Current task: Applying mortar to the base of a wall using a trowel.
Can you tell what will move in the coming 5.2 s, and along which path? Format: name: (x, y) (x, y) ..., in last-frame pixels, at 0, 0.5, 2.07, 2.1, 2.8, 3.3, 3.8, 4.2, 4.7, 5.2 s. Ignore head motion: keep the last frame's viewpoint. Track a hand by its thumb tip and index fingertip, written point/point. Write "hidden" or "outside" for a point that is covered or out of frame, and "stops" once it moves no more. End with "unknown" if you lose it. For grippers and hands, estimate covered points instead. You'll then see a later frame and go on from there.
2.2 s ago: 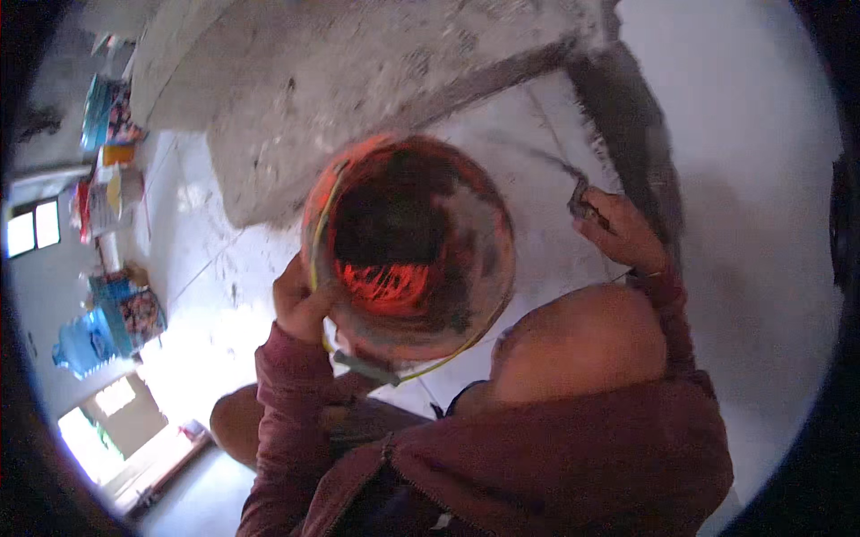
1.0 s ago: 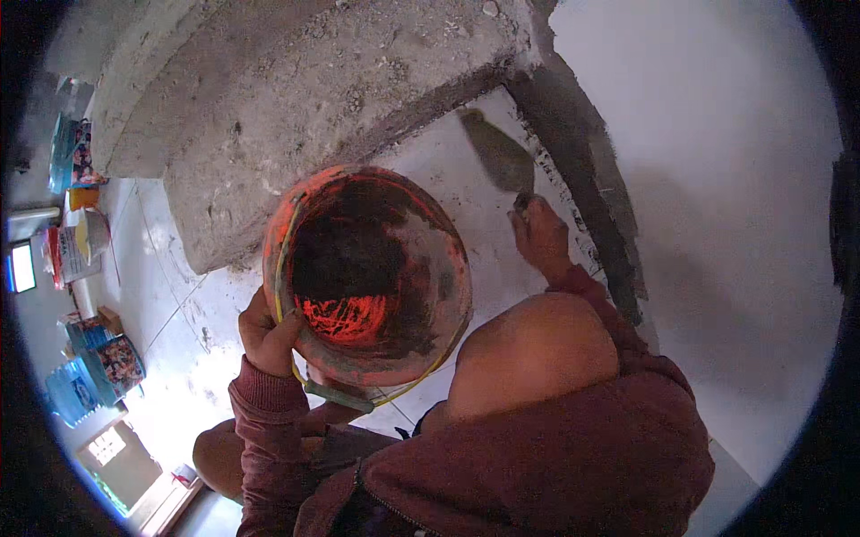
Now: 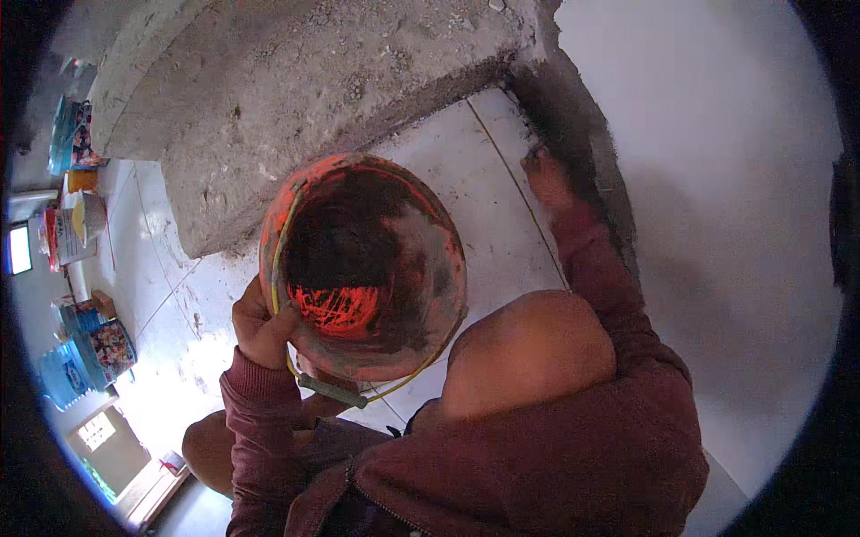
orange mortar bucket with yellow handle: (363, 267) (364, 269) (371, 269) (370, 271) (373, 267) (383, 269) (383, 265) (385, 264) (382, 266) (377, 267)
metal trowel: (529, 118) (532, 113) (533, 118) (533, 119) (426, 241) (421, 233) (450, 197) (539, 115) (540, 107) (559, 100)
left hand: (292, 307)/(288, 268) (292, 308)/(291, 272) (298, 305)/(298, 265) (299, 304)/(298, 264) (319, 299)/(318, 254) (342, 298)/(342, 274) (324, 291)/(322, 253) (320, 291)/(324, 253) (319, 290)/(319, 250) (314, 295)/(319, 258)
right hand: (522, 161)/(532, 157) (529, 162)/(536, 162) (533, 156)/(542, 155) (532, 152)/(542, 152) (472, 277)/(472, 261) (456, 279)/(461, 261) (491, 241)/(497, 224) (542, 158)/(553, 153) (543, 147)/(551, 147) (563, 150)/(567, 152)

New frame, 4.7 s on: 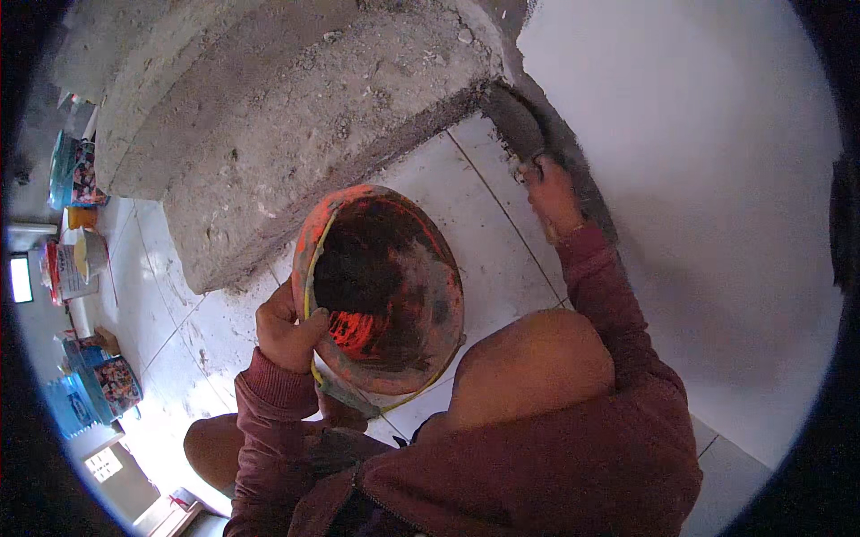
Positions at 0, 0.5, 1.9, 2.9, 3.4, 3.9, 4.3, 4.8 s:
orange mortar bucket with yellow handle: (378, 290) (373, 291) (381, 292) (379, 292) (388, 290) (392, 275) (404, 268) (396, 258)
metal trowel: (517, 130) (533, 122) (516, 142) (517, 134) (524, 123) (504, 154) (509, 134) (528, 164)
left hand: (321, 315)/(319, 278) (316, 319)/(319, 285) (324, 319)/(326, 288) (324, 319)/(323, 287) (335, 306)/(338, 270) (317, 285)/(322, 267) (328, 268)/(334, 248) (319, 244)/(326, 226)
right hand: (523, 168)/(531, 168) (540, 169)/(546, 170) (517, 191)/(526, 184) (523, 174)/(532, 174) (534, 162)/(536, 169) (505, 197)/(519, 190) (504, 170)/(517, 165) (530, 204)/(537, 200)

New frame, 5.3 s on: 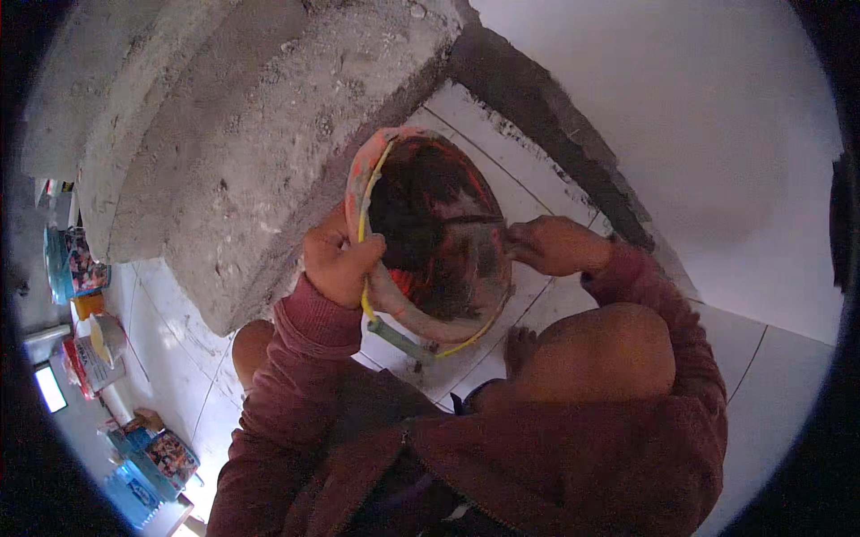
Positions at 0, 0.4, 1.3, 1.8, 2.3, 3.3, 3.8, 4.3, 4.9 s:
orange mortar bucket with yellow handle: (429, 235) (434, 248) (421, 244) (416, 246) stops
metal trowel: (468, 222) (461, 213) (512, 174) (551, 146) (549, 142) (562, 142) (546, 149) (537, 142) (515, 122)
left hand: (376, 245)/(383, 211) (387, 266)/(394, 237) (349, 254)/(354, 236) (341, 263)/(346, 238) (343, 259)/(349, 235) (343, 261)/(349, 240) (343, 263)/(351, 234) (345, 253)/(354, 232) (348, 262)/(354, 233)
right hand: (515, 249)/(515, 236) (492, 252)/(489, 242) (539, 223)/(544, 207) (564, 191)/(568, 185) (566, 184)/(572, 180) (577, 178)/(579, 180) (563, 188)/(569, 178) (554, 179)/(564, 172) (527, 160)/(536, 157)

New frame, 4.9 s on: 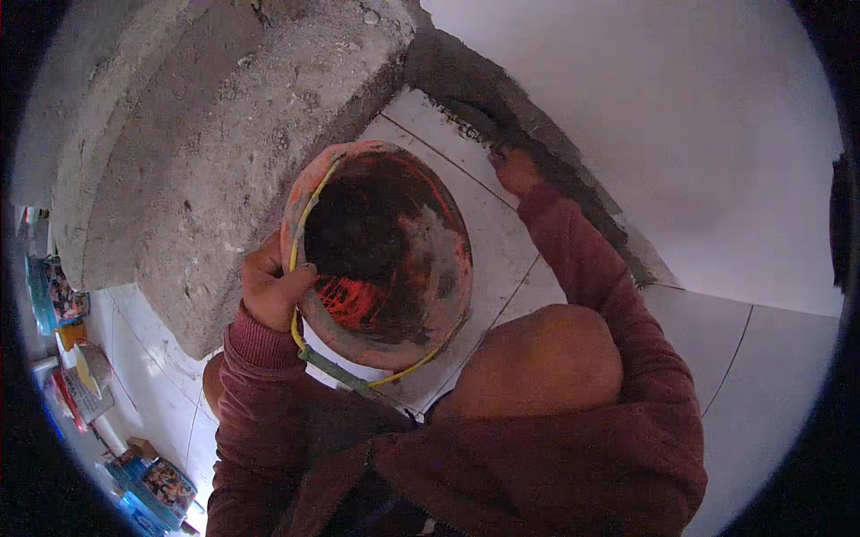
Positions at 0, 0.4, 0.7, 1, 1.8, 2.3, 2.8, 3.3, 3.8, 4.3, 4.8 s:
orange mortar bucket with yellow handle: (376, 256) (376, 255) (377, 255) (374, 252) (371, 255) (375, 255) (376, 254) (396, 255) (393, 250) (386, 244) (384, 255)
metal trowel: (477, 122) (491, 132) (498, 130) (508, 145) (479, 128) (516, 135) (532, 153) (424, 228) (425, 198) (470, 137) (473, 123)
left hand: (310, 274)/(314, 244) (309, 269)/(315, 239) (308, 268)/(314, 238) (305, 261)/(312, 238) (308, 273)/(314, 249) (309, 273)/(317, 252) (315, 273)/(322, 237) (363, 279)/(371, 248) (347, 258)/(351, 243) (328, 250)/(333, 232) (323, 276)/(328, 253)
right hand: (492, 160)/(500, 156) (502, 178)/(509, 169) (515, 168)/(519, 161) (530, 194)/(534, 190) (501, 162)/(509, 155) (538, 172)/(542, 172) (558, 189)/(554, 194) (468, 259)/(476, 252) (477, 226)/(478, 210) (491, 187)/(499, 178) (494, 163)/(501, 159)

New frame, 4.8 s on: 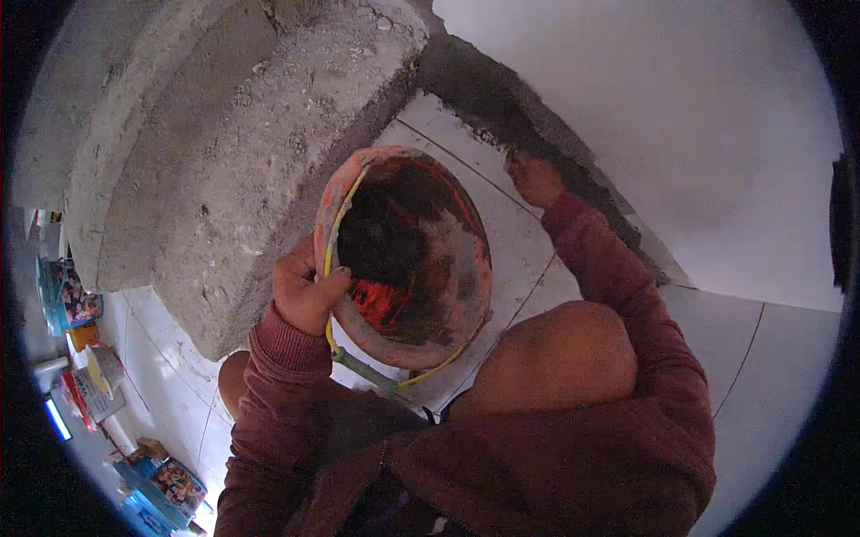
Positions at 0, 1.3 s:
right hand: (510, 167)/(516, 162) (524, 154)/(528, 152)

